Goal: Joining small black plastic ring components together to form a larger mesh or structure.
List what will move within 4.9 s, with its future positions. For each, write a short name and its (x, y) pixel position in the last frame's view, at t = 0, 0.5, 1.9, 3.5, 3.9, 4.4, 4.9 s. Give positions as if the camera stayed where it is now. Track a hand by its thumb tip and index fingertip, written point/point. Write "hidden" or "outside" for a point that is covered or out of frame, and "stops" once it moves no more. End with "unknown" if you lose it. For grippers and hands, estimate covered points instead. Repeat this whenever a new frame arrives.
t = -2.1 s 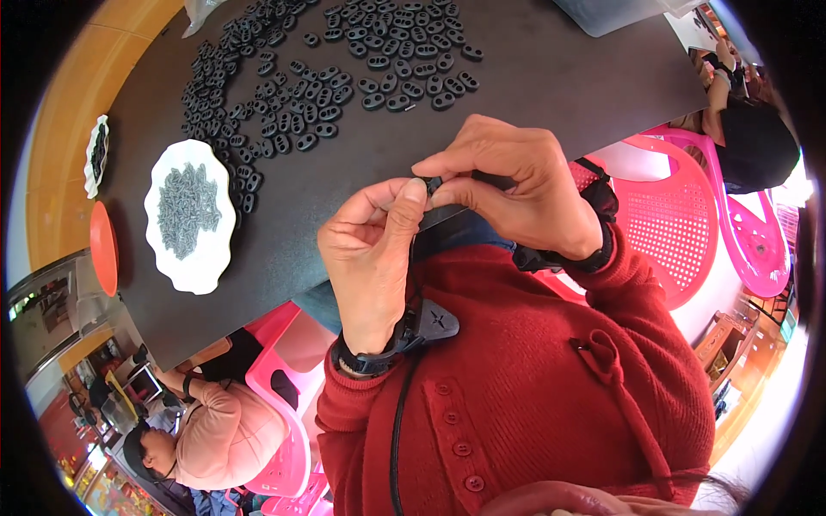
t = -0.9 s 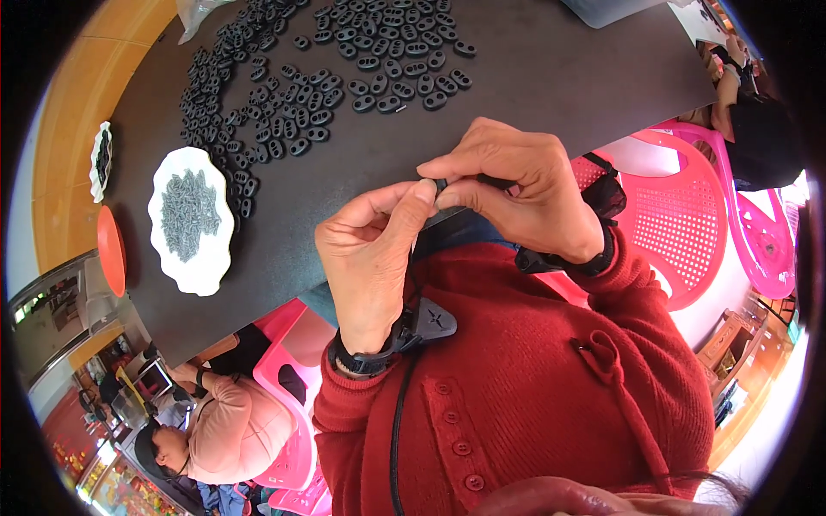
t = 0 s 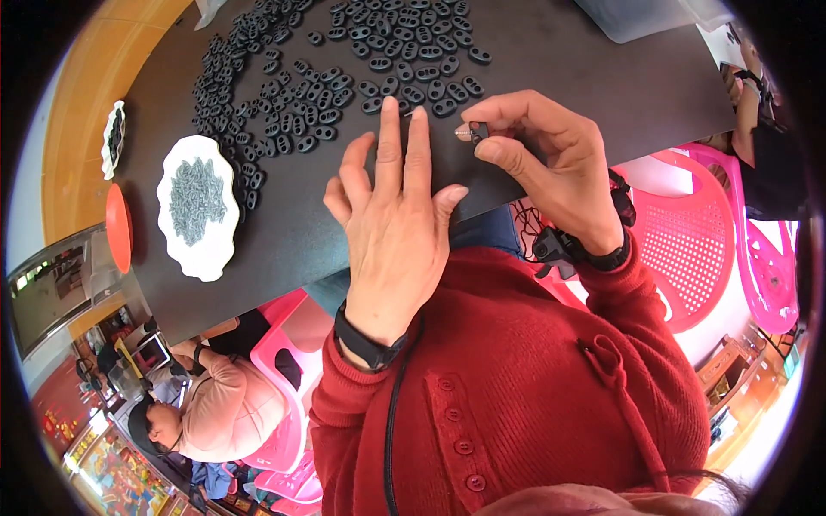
black plastic cord-lock plunger: (479, 132) (479, 144) (398, 208) (384, 230) (381, 231) (376, 240) (381, 244)
black oval cord-lock housing: (401, 107) hidden (381, 197) (389, 206) (396, 208) (397, 211) (403, 219)
small metal spring: (462, 133) (463, 145) (382, 212) (371, 232) (373, 233) hidden hidden
left hand: (444, 201)/(412, 133) (415, 223)/(364, 166) (347, 241)/(346, 204) (353, 251)/(353, 216) (359, 252)/(359, 218) (362, 256)/(358, 221) (365, 268)/(361, 234)
right hand: (474, 160)/(465, 133) (479, 171)/(469, 145) (402, 239)/(386, 206) (394, 252)/(370, 230) (391, 252)/(369, 229) (385, 265)/(361, 238) (382, 265)/(367, 234)

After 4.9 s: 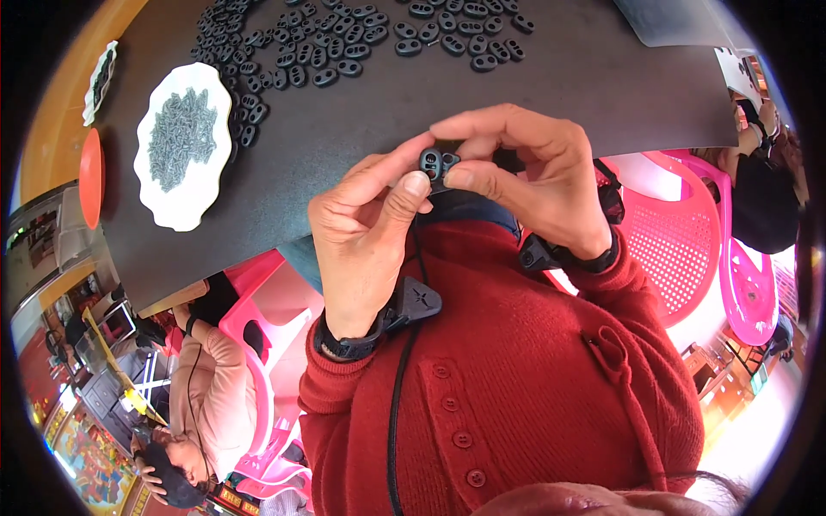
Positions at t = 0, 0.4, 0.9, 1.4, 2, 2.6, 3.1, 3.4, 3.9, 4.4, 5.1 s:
black plastic cord-lock plunger: (449, 163) (456, 177) (456, 182) (456, 183) (450, 186) (452, 194) (443, 195) (444, 196) (455, 196) (458, 173) (455, 140)
black oval cord-lock housing: (431, 164) (439, 178) (441, 183) (440, 186) (435, 187) (437, 193) (428, 196) (431, 195) (441, 195) (444, 170) (440, 136)
left hand: (421, 191)/(419, 150) (425, 202)/(425, 175) (426, 207)/(426, 177) (423, 211)/(423, 182) (418, 212)/(418, 184) (411, 221)/(419, 191) (407, 224)/(411, 193) (412, 228)/(411, 196) (425, 225)/(421, 196) (421, 201)/(420, 173) (412, 171)/(418, 146)
right hand: (448, 188)/(435, 146) (454, 207)/(431, 160) (460, 208)/(436, 178) (457, 214)/(429, 179) (451, 217)/(425, 183) (443, 233)/(422, 183) (438, 238)/(412, 186) (437, 239)/(418, 190) (443, 233)/(429, 190) (447, 205)/(428, 157) (445, 187)/(432, 116)

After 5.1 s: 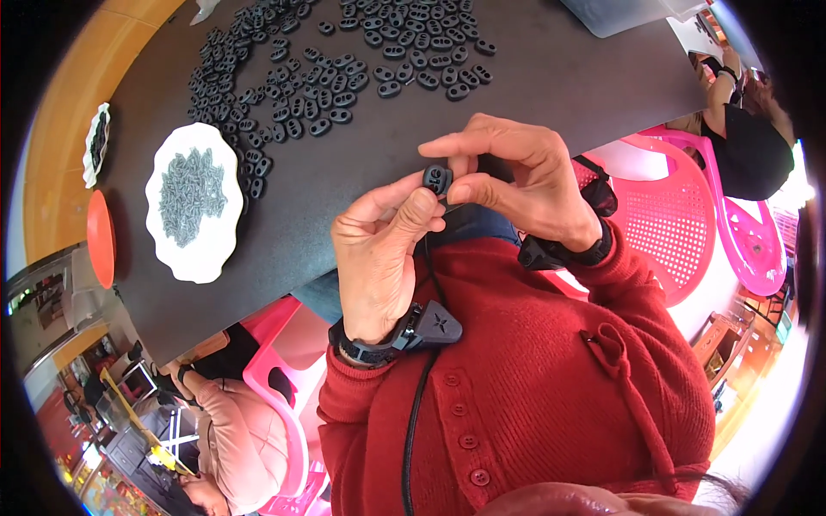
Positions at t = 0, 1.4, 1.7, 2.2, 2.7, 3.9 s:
left hand: (418, 210)/(418, 188) (358, 262)/(367, 231) (347, 263)/(357, 237) (322, 264)/(333, 239) (295, 272)/(307, 242) (290, 269)/(299, 244)

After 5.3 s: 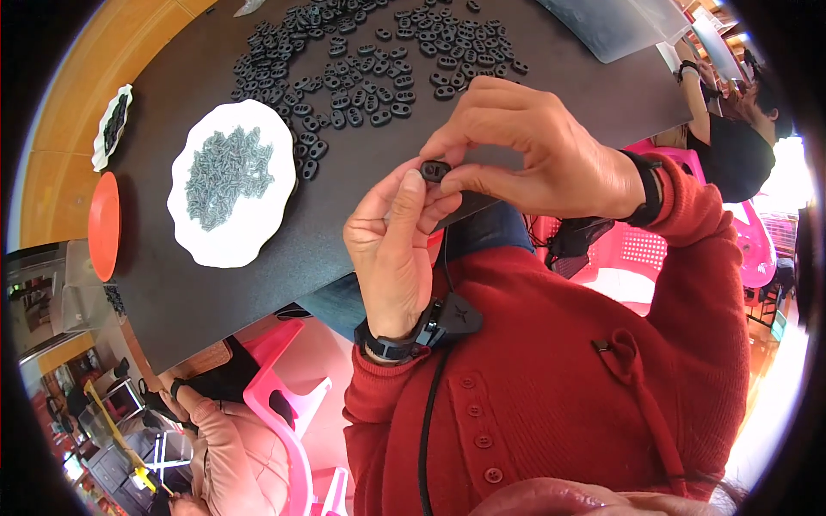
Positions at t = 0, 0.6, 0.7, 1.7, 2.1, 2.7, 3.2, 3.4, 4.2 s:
black oval cord-lock housing: (435, 170) (440, 173) (441, 173) (444, 150) stops
left hand: (400, 193)/(414, 171) (411, 192)/(421, 173) (420, 190)/(425, 172) (391, 206)/(388, 185) (369, 203)/(368, 180) (368, 204)/(364, 185) (363, 202)/(359, 181) (363, 202)/(358, 181) (422, 205)/(437, 199)
right hand: (452, 198)/(431, 166) (458, 199)/(437, 168) (459, 200)/(442, 168) (399, 68)/(389, 66) (395, 78)/(391, 63) (403, 68)/(390, 54) (392, 78)/(385, 73) (386, 78)/(386, 71) (466, 190)/(463, 170)

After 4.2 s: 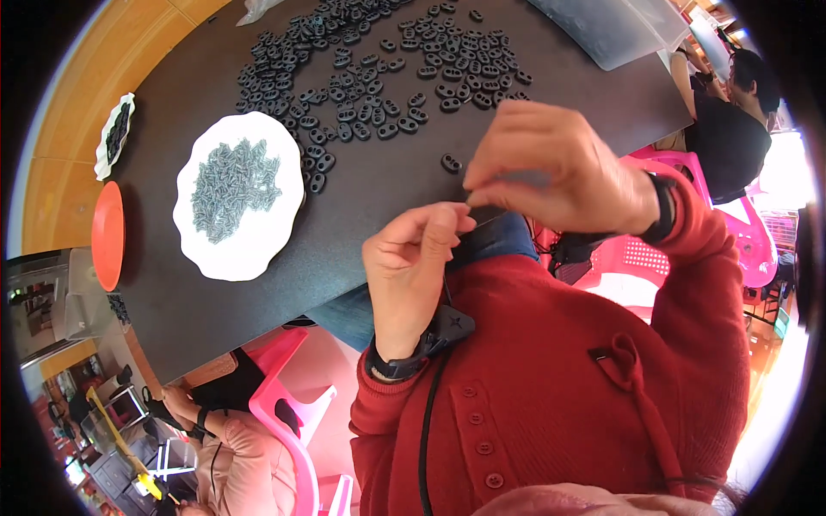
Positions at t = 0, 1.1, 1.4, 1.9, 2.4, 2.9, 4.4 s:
black plastic cord-lock plunger: hidden (525, 196) (522, 200) (517, 198) (529, 189) (550, 169) (583, 127)
small metal spring: hidden (508, 94) (508, 94) (499, 98) (520, 133) (542, 120) (546, 147)
left hand: (438, 225)/(451, 219) (517, 207)/(519, 209) (515, 210)/(516, 213) (510, 208)/(510, 210) (522, 199)/(522, 203) (546, 175)/(544, 183) (541, 165)/(540, 155)
right hand: (481, 212)/(479, 194) (543, 167)/(537, 138) (526, 125)/(513, 101) (521, 121)/(499, 104) (535, 153)/(521, 136) (563, 168)/(555, 152) (586, 142)/(580, 130)

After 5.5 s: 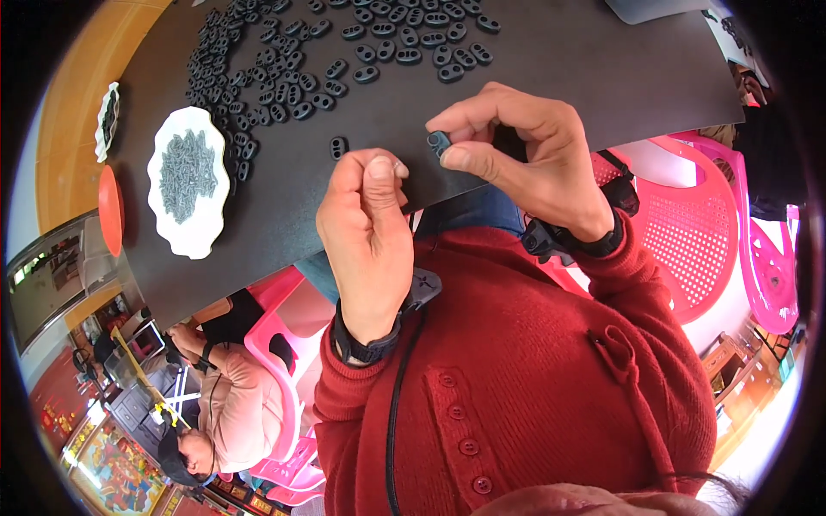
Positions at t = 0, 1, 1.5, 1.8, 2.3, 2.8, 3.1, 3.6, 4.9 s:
black plastic cord-lock plunger: (439, 142) (311, 247) (309, 248) (315, 251) (313, 238) (316, 243) hidden hidden (262, 311)
small metal spring: hidden (310, 246) hidden hidden hidden hidden hidden hidden (254, 319)
left hand: (378, 171)/(392, 191) (293, 249)/(314, 261) (298, 255)/(307, 263) (307, 253)/(311, 260) (288, 255)/(313, 259) (309, 258)/(313, 263) (271, 359)/(279, 357) (236, 404)/(255, 392) (241, 337)/(268, 323)
right hand: (443, 175)/(433, 142) (323, 272)/(304, 248) (323, 272)/(307, 252) (326, 275)/(312, 254) (323, 265)/(311, 239) (330, 267)/(315, 245) (330, 328)/(308, 311) (300, 348)/(292, 321) (277, 329)/(258, 312)

